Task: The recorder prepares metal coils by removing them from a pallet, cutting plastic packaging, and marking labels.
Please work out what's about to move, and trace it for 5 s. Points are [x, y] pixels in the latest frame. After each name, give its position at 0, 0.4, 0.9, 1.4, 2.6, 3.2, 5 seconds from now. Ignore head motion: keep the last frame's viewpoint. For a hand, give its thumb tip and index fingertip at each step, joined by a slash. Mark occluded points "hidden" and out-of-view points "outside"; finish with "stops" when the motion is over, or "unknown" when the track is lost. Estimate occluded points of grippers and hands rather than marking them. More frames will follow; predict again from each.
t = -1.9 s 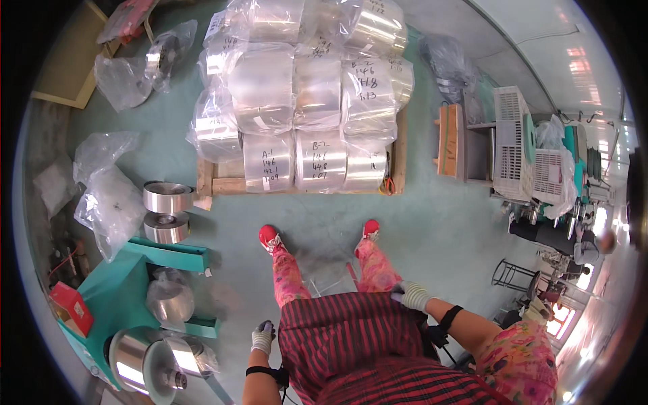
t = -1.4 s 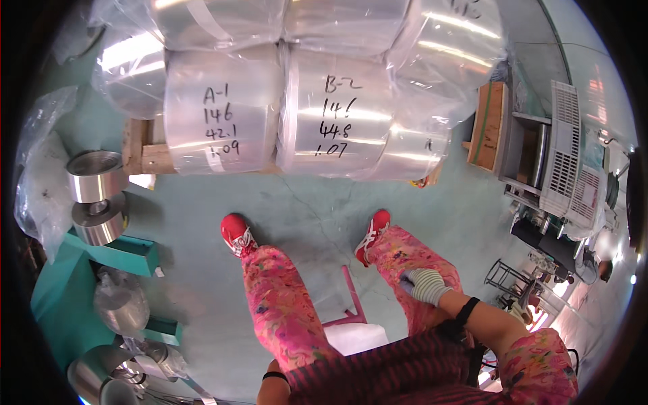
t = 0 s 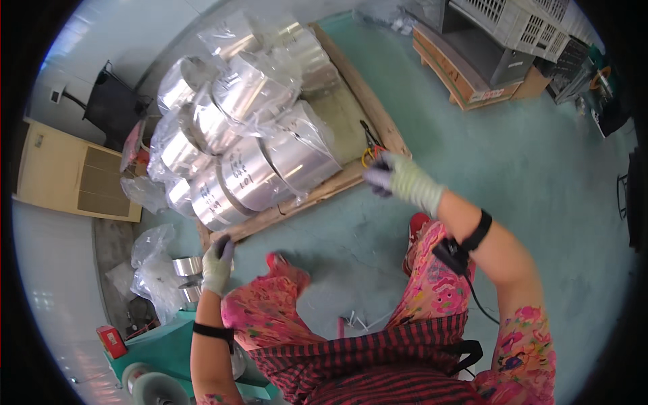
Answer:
left hand: [231, 244]/[228, 237] [305, 201]/[294, 197] [309, 195]/[305, 199] [307, 201]/[305, 202] [294, 122]/[294, 118] [302, 111]/[294, 111] [299, 155]/[296, 130]
right hand: [365, 174]/[371, 174] [341, 126]/[345, 137] [320, 131]/[322, 143] [335, 123]/[337, 127] [323, 121]/[324, 137] [312, 124]/[317, 134] [333, 160]/[330, 147]

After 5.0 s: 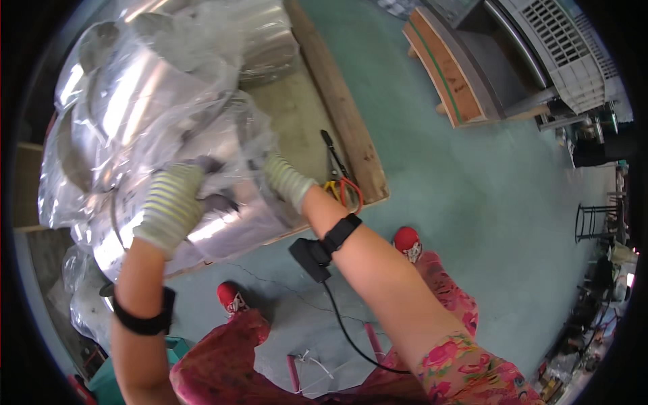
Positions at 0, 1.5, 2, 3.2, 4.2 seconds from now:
plastic-wrapped metal coil marked 42.5: [231, 187] [262, 225] [263, 267] [295, 305] [323, 317]
left hand: [219, 207]/[213, 161] [329, 312]/[323, 311] [326, 302]/[320, 292] [264, 291]/[262, 288] [267, 336]/[271, 329]
right hand: [271, 173]/[267, 155] [323, 260]/[319, 246] [305, 293]/[305, 257] [313, 264]/[313, 256] [345, 334]/[346, 334]

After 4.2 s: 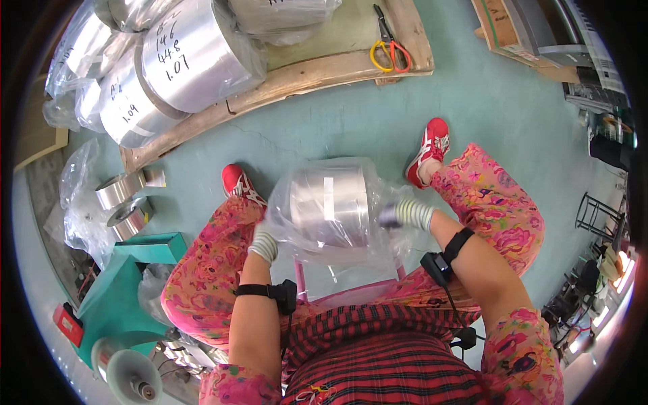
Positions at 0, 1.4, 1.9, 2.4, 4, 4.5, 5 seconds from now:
plastic-wrapped metal coil marked 42.5: [330, 208] [371, 180] [379, 169] [373, 179] stops
plastic-wrapped metal coil marked B-2 44.8 1.07: [194, 53] [194, 53] [194, 53] [194, 53] [204, 46] [193, 61] [215, 42]
left hand: [262, 232]/[267, 225] [332, 150]/[326, 159] [333, 149]/[330, 158] [159, 149]/[148, 144] [152, 26]/[144, 18] [156, 9]/[151, 16] [164, 14]/[159, 10]
right hand: [357, 225]/[357, 227] [381, 159]/[383, 156] [414, 128]/[417, 127] [232, 41]/[252, 25] [223, 23]/[230, 32] [223, 40]/[212, 42] [256, 28]/[248, 31]

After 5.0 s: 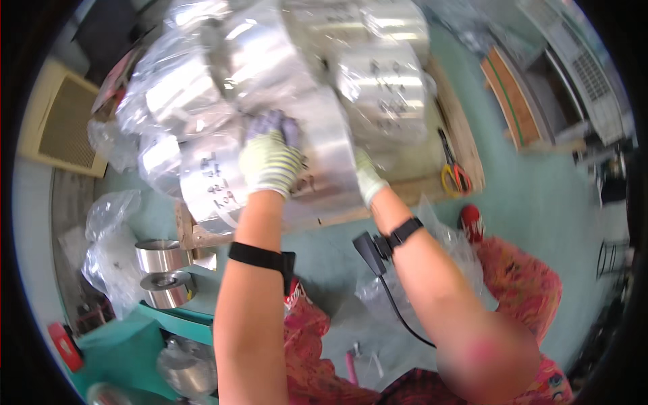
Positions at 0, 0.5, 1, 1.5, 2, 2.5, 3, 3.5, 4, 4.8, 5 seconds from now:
plastic-wrapped metal coil marked B-2 44.8 1.07: [309, 157] [306, 161] [287, 165] [284, 158] [275, 168] [284, 167] stops
plastic-wrapped metal coil marked B-2 41.8 1.13: [383, 93] [383, 93] [383, 93] [383, 93] [383, 93] [383, 93] [383, 93] [383, 93] [383, 93] [354, 99] [347, 112]
left hand: [289, 122]/[276, 112] [172, 186]/[183, 185] [264, 207]/[248, 196] [258, 180]/[248, 188] [245, 202]/[244, 204] [160, 201]/[151, 204] [180, 194]/[180, 196] [167, 198]/[155, 198] [373, 191]/[368, 165] [325, 50]/[300, 73] [324, 83]/[285, 85]
right hand: [334, 148]/[326, 148] [328, 138]/[315, 143] [318, 137]/[304, 144] [304, 139]/[301, 147] [311, 154]/[306, 168] [344, 120]/[348, 112] [184, 203]/[182, 187] [374, 184]/[381, 164] [417, 184]/[429, 163] [379, 73]/[354, 93] [373, 106]/[357, 120]

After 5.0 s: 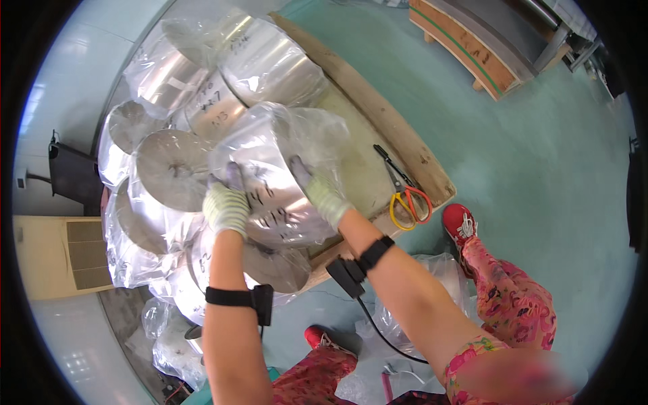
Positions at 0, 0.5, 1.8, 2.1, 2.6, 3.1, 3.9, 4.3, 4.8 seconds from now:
plastic-wrapped metal coil marked B-2 44.8 1.07: [258, 265] [258, 265] [258, 265] [258, 265] [266, 232] [260, 246] [259, 241] [262, 238] [249, 253]
plastic-wrapped metal coil marked B-2 41.8 1.13: [271, 180] [279, 183] [280, 145] [280, 142] [306, 145] stops
left hand: [235, 165]/[212, 180] [240, 151]/[225, 146] [246, 180]/[265, 161] [276, 183]/[270, 190] [203, 249]/[196, 240] [199, 223]/[199, 234] [215, 286]/[206, 277] [231, 283]/[226, 282] [218, 295]/[219, 286]
right hand: [293, 159]/[297, 169] [287, 213]/[308, 188] [294, 127]/[316, 89] [290, 124]/[311, 100] [280, 205]/[289, 198] [256, 205]/[253, 212] [282, 222]/[276, 222] [280, 206]/[274, 211] [229, 248]/[256, 227]

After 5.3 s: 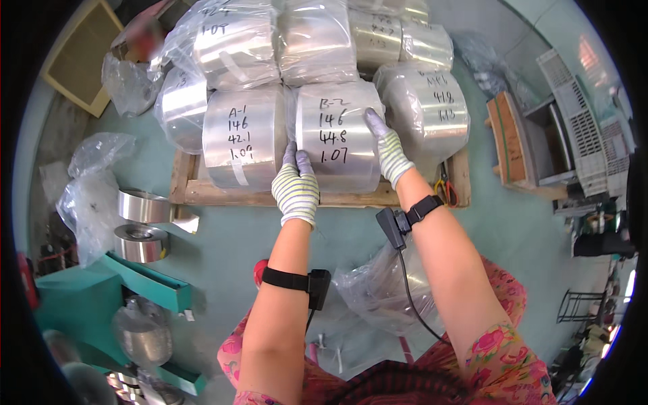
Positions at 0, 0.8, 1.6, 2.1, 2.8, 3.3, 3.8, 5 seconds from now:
plastic-wrapped metal coil marked B-2 44.8 1.07: [338, 137] [335, 138] [341, 169] [336, 205] [291, 286] [329, 280] [318, 272] [313, 289]
left hand: [299, 150]/[291, 144] [286, 120]/[304, 135] [285, 196]/[286, 179] [263, 217]/[281, 203] [243, 275]/[256, 272] [306, 270]/[295, 262] [297, 250]/[290, 254] [276, 283]/[248, 274]
right hand: [370, 110]/[360, 118] [369, 123]/[354, 123] [385, 193]/[369, 189] [388, 222]/[361, 213] [323, 303]/[320, 288] [343, 284]/[339, 277] [337, 277]/[337, 273] [356, 298]/[354, 299]

